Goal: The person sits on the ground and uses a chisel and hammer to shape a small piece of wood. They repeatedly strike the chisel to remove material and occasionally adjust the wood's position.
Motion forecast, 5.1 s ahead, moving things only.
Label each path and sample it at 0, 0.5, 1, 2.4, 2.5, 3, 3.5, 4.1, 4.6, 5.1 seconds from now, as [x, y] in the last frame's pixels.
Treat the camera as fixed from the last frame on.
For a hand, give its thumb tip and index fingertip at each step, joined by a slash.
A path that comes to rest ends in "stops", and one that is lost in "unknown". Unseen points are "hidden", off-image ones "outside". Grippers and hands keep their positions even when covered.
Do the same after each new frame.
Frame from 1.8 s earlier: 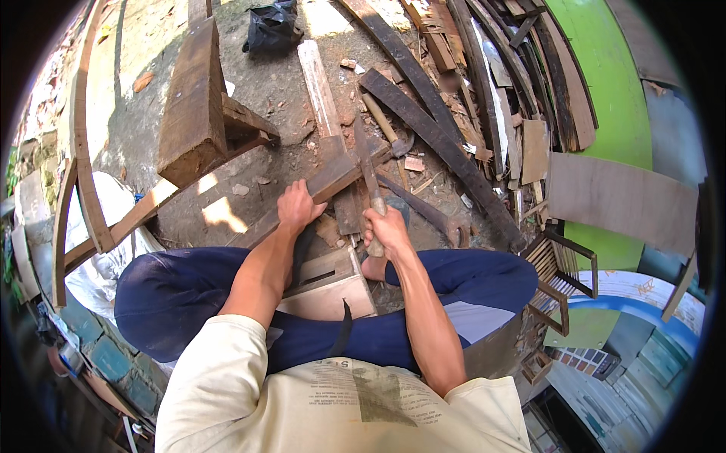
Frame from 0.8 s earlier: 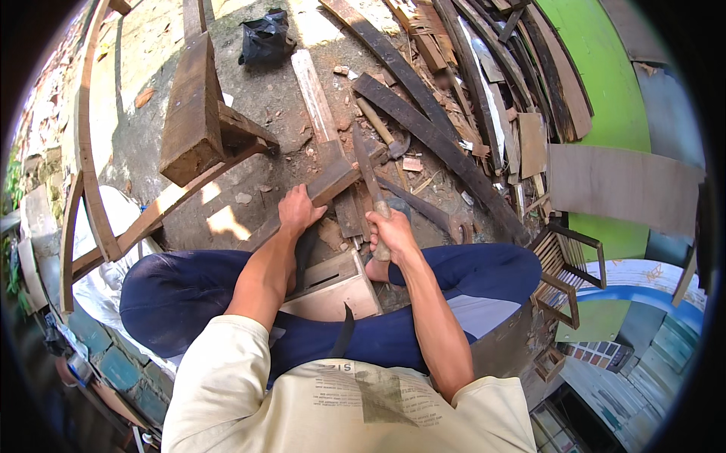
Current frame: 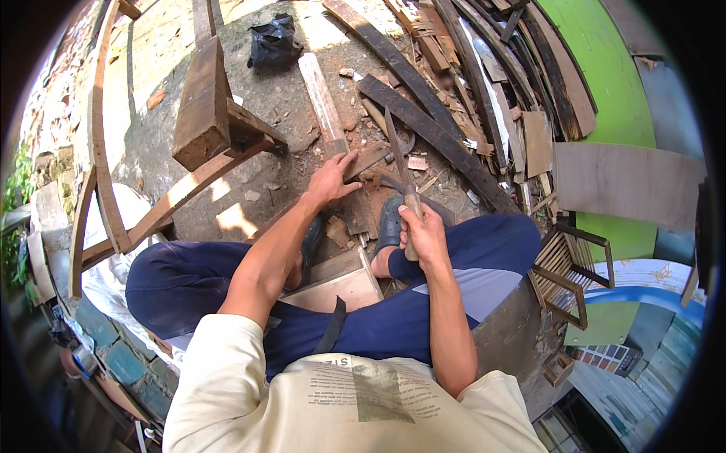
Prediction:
long chisel-like blade with wooden handle: [405, 179] [411, 169] [387, 183] [382, 205] [382, 204] [383, 203] [383, 200] [339, 145] [317, 139] [322, 139]
left hand: [358, 186]/[351, 152] [324, 202]/[319, 185] [308, 198]/[303, 179] [306, 201]/[306, 190] [306, 201]/[306, 190] [307, 200]/[307, 191] [310, 204]/[305, 193] [367, 151]/[354, 146] [344, 141]/[339, 133] [349, 143]/[343, 137]
right hand: [400, 206]/[401, 212] [406, 202]/[409, 195] [398, 216]/[400, 183] [402, 241]/[396, 214] [402, 239]/[396, 213] [403, 237]/[397, 208] [405, 224]/[402, 201] [343, 53]/[341, 62] [400, 149]/[401, 143] [384, 143]/[377, 137]

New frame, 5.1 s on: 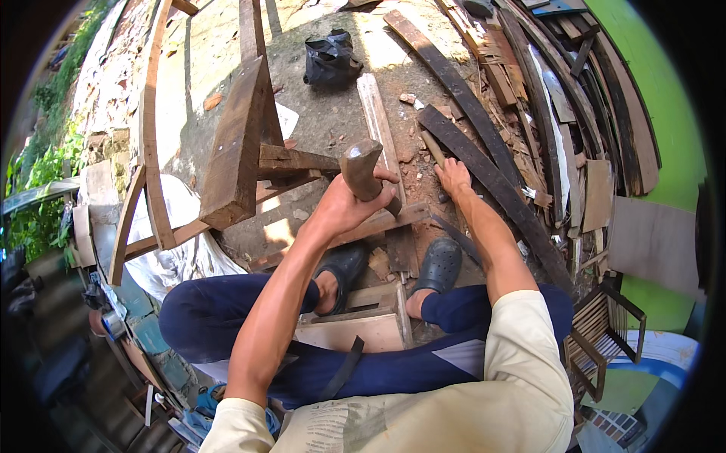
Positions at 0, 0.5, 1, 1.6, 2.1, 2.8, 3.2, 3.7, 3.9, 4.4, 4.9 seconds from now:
long chisel-like blade with wooden handle: [369, 185] [363, 195] [385, 196] [403, 207] [398, 210] [396, 218] [396, 216] [398, 217] [400, 218] [399, 212] [401, 212]
claw hammer with wooden handle: [438, 156] [443, 167] [450, 190] [399, 392] [372, 435] outside [365, 450] [334, 439] outside [342, 426] outside
left hand: [395, 194]/[392, 183] [392, 209]/[380, 199] [406, 207]/[392, 195] [414, 220]/[407, 205] [411, 223]/[404, 208] [407, 234]/[404, 217] [405, 231]/[400, 215] [407, 232]/[403, 217] [410, 234]/[407, 216] stops
right hand: [442, 176]/[437, 168] [451, 182]/[441, 176] [450, 177]/[463, 185] [440, 281]/[456, 259] [439, 310]/[458, 284] [445, 337]/[467, 307] [429, 322]/[459, 297] [410, 316]/[436, 296] [416, 326]/[444, 301] [417, 310]/[442, 293] [422, 327]/[443, 308]

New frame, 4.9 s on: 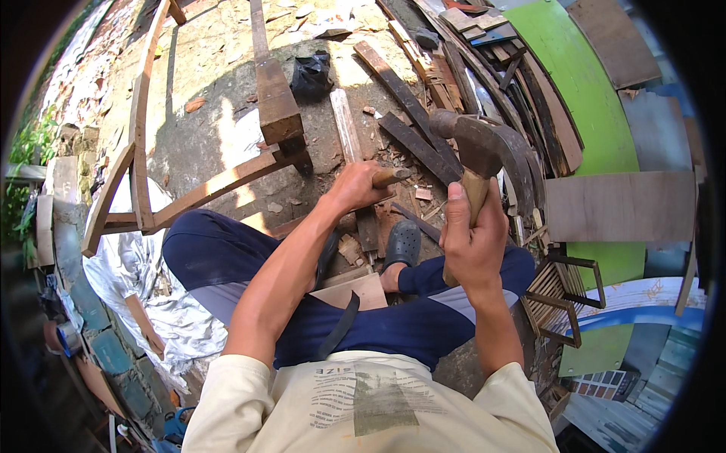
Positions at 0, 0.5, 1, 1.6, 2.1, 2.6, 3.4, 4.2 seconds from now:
long chisel-like blade with wooden handle: [380, 179] [368, 185] [356, 167] [355, 172] [365, 206] [386, 189] [421, 211] [452, 217]
claw hammer with wooden handle: [473, 187] [428, 195] [435, 183] [431, 191] [404, 209] [431, 184] [482, 211] [517, 235]
short brown wooden plank: [354, 210] [354, 210] [354, 210] [354, 210] [354, 210] [354, 210] [354, 210] [325, 203]
left hand: [387, 192]/[383, 179] [384, 193]/[378, 180] [367, 177]/[357, 172] [368, 184]/[360, 176] [375, 215]/[380, 199] [393, 202]/[393, 185] [370, 196]/[358, 183] [370, 196]/[364, 197]
right hand: [435, 192]/[441, 190] [403, 188]/[415, 197] [420, 181]/[421, 184] [407, 186]/[417, 193] [366, 224]/[385, 200] [404, 185]/[419, 176] [462, 212]/[476, 200] [509, 230]/[517, 220]

